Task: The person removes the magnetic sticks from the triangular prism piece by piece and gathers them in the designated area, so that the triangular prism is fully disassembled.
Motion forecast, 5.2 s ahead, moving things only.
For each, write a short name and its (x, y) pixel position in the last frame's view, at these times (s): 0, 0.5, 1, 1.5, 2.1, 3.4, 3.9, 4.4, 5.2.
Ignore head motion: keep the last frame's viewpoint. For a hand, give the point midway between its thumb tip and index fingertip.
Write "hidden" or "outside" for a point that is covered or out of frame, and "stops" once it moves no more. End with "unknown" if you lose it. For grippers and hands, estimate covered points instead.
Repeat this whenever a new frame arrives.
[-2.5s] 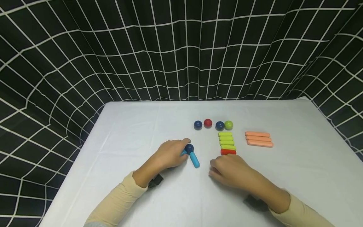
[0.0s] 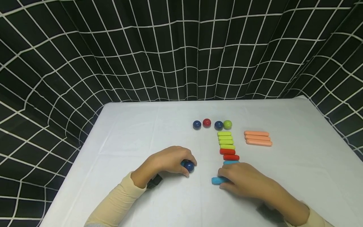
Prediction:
light blue magnetic stick: (220, 180) (230, 177) (233, 170) stops
dark blue magnetic ball: (189, 166) (190, 167) (190, 167) (191, 167) (193, 168) (206, 178) (199, 154) (188, 130) (183, 127)
light blue magnetic stick: (183, 164) (183, 164) (183, 164) (184, 164) (181, 165) (188, 177) stops
dark blue magnetic ball: hidden hidden hidden hidden (170, 163) (176, 174) stops
left hand: (196, 172) (197, 172) (197, 172) (199, 172) (183, 167) (187, 179) stops
right hand: (223, 186) (233, 183) (239, 175) (239, 173) (230, 171) (207, 182) (202, 157) (189, 135) (183, 130)

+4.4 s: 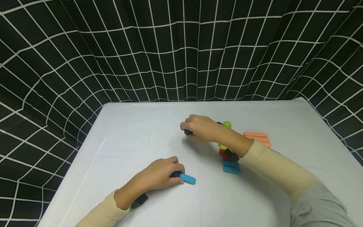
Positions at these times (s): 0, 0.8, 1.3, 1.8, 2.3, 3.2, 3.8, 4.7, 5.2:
light blue magnetic stick: (188, 179) (187, 179) (187, 179) (187, 179) (187, 178) (189, 178) (189, 178) (197, 178) (209, 181)
right hand: (189, 135) (183, 131) (184, 133) (184, 132) (187, 136) (193, 181) (194, 182) (202, 182) (216, 185)

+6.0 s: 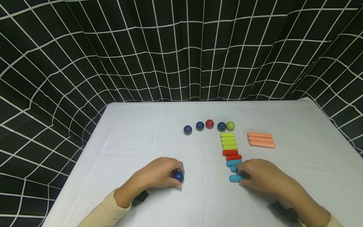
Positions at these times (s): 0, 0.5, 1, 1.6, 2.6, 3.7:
right hand: (244, 184) (247, 175) (243, 173) (241, 174) (243, 177) (242, 166)

